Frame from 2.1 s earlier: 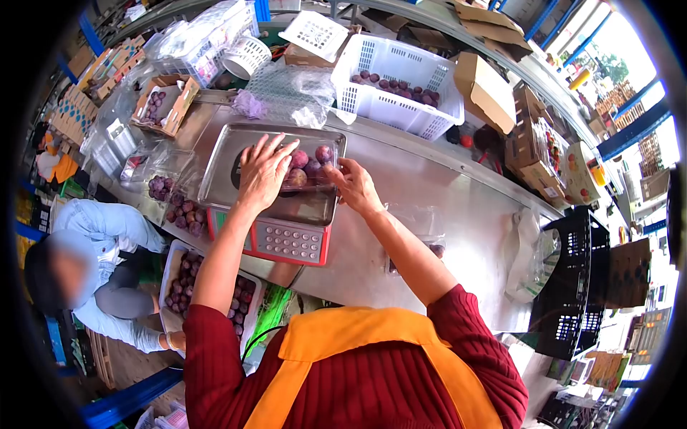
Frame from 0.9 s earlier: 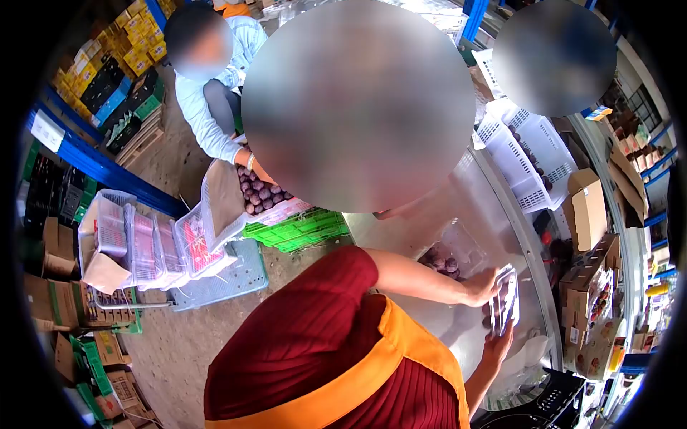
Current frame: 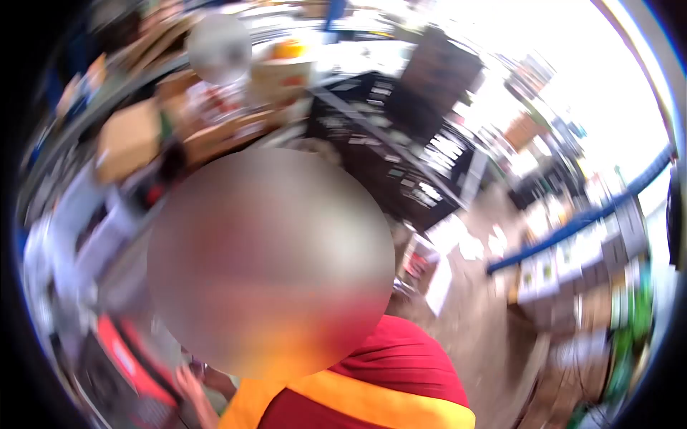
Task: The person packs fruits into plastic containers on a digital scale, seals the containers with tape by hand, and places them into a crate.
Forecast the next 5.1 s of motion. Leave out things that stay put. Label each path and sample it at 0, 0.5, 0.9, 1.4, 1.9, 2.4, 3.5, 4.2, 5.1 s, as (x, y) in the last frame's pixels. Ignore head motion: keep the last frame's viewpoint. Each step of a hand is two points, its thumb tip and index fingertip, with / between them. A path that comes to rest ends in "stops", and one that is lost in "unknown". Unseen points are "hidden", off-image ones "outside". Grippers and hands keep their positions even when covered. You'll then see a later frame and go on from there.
clear clamshell box of plums: (197, 334) (192, 329) (136, 381) (107, 395) stops
purple plum: hidden hidden (131, 366) (131, 366) (91, 403) (54, 263) hidden hidden hidden
left hand: (181, 358)/(177, 355) (170, 370)/(165, 363) (129, 404)/(130, 406) (107, 413)/(110, 418) unknown
right hand: (212, 320)/(211, 316) (204, 319)/(197, 307) (150, 357)/(139, 338) (109, 377)/(103, 363) (100, 390)/(91, 389) (58, 263)/(52, 237) (165, 348)/(161, 343) (182, 359)/(179, 359) (181, 360)/(179, 359)

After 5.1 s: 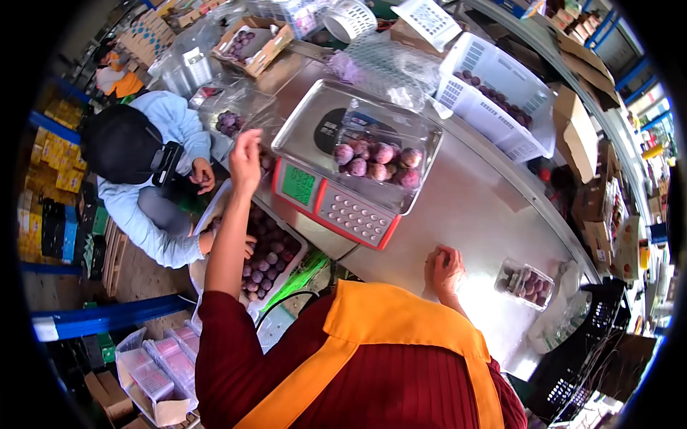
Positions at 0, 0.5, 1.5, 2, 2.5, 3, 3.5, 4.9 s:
purple plum: hidden hidden (259, 157) (330, 120) (349, 137) stops
purple plum: hidden hidden hidden (321, 148) (294, 145) (267, 142) hidden hidden
left hand: (255, 141)/(257, 134) (243, 161)/(239, 147) (245, 141)/(256, 139) (313, 116)/(350, 115) (359, 135)/(361, 127) (266, 143)/(272, 119) (398, 179)/(406, 163) (239, 207)/(245, 198)
right hand: (443, 253)/(443, 250) (443, 252)/(443, 249) (444, 254)/(444, 253) (444, 257)/(445, 255) (445, 257)/(446, 255) (444, 256)/(445, 252) (444, 256)/(444, 255) (460, 142)/(455, 138)

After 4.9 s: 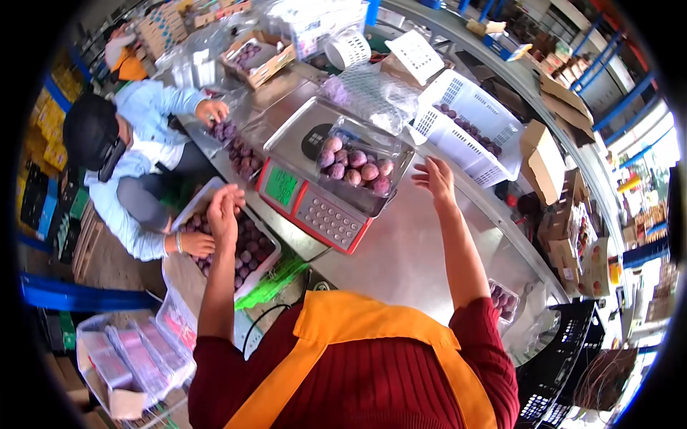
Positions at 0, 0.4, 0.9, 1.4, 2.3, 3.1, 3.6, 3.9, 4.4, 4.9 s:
clear clamshell box of plums: (356, 168) (356, 167) (361, 167) (397, 171) (508, 277) stops
purple plum: hidden hidden hidden hidden hidden hidden hidden (247, 166) (255, 151) (273, 137)
left hand: (229, 193)/(235, 186) (296, 129)/(301, 119) (357, 158)/(372, 144) (388, 157)/(383, 136) (448, 258)/(452, 249) (246, 176)/(248, 172) (227, 165)/(228, 161) (252, 170)/(240, 166) (260, 157)/(253, 138) (262, 131)/(280, 127)
right hand: (428, 159)/(425, 158) (398, 141)/(393, 154) (379, 182)/(386, 177) (439, 213)/(441, 199) (461, 330)/(455, 329) (414, 260)/(415, 259) (441, 242)/(441, 239) (423, 251)/(424, 249) stops

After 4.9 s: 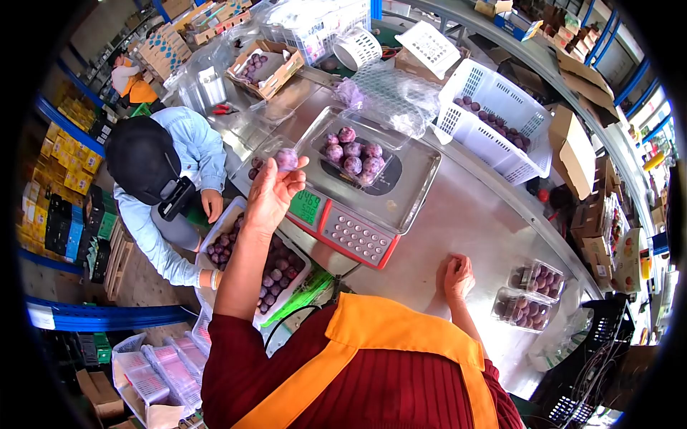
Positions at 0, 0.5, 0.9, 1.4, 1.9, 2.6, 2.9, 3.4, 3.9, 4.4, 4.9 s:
purple plum: (287, 160) (304, 162) (320, 141) stops
purple plum: hidden hidden hidden hidden hidden (257, 165) (259, 148) (346, 119) (351, 134) stops
left hand: (271, 160)/(291, 152) (314, 171)/(312, 144) (319, 150)/(312, 128) (247, 198)/(247, 194) (257, 183)/(257, 179) (257, 176)/(258, 161) (251, 147)/(260, 149) (330, 128)/(336, 112) (328, 119)/(335, 104) (285, 137)/(290, 133) (321, 163)/(325, 165)

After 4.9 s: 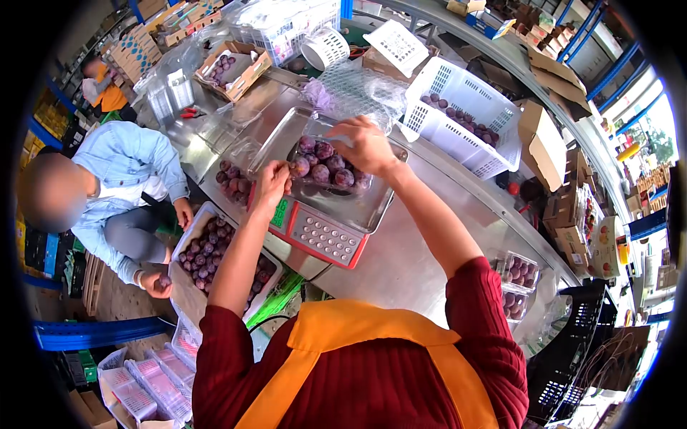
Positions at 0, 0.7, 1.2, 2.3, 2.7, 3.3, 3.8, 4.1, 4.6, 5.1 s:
clear clamshell box of plums: (325, 165) (339, 168) (346, 168) (347, 173) (343, 170) (388, 215) (493, 341) (510, 350) (514, 340) (505, 328)
left hand: (287, 165)/(291, 167) (326, 179)/(325, 169) (325, 154)/(318, 129) (330, 164)/(323, 141) (316, 159)/(288, 139) (359, 222)/(362, 186) (463, 340)/(493, 334) (485, 342)/(493, 358) (487, 334)/(494, 349) (472, 320)/(486, 332)
right hand: (335, 147)/(332, 135) (331, 162)/(325, 144) (390, 135)/(401, 128) (370, 176)/(384, 169) (382, 174)/(380, 175) (414, 244)/(421, 239) (487, 338)/(500, 342) (509, 340)/(518, 343) (512, 329)/(519, 334) (501, 320)/(511, 323)

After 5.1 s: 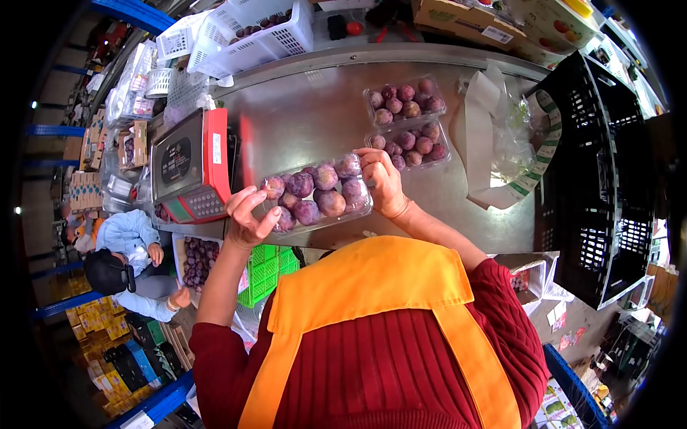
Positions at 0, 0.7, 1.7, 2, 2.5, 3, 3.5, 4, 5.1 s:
clear clamshell box of plums: (409, 146) (407, 147) (371, 191) (374, 197) (359, 203) (325, 180) (382, 194) stops
clear clamshell box of plums: (404, 102) (404, 102) (404, 102) (404, 102) (404, 102) (404, 102) (405, 111) (376, 145) (396, 160)
clear clamshell box of plums: (313, 193) (306, 141) (316, 137) stops
left hand: (275, 205)/(276, 212) (285, 146)/(275, 145) (318, 212)/(319, 224) (313, 217)/(321, 228) (326, 224)/(297, 198) (283, 178)/(279, 174) (384, 115)/(374, 111) (340, 158)/(344, 158) (354, 193)/(370, 174)
right hand: (362, 177)/(367, 175) (443, 149)/(451, 141) (402, 176)/(413, 173) (398, 177)/(409, 172) (387, 191)/(398, 180) (423, 116)/(429, 113) (439, 123)/(440, 116) (429, 163)/(430, 146) (424, 200)/(442, 157)

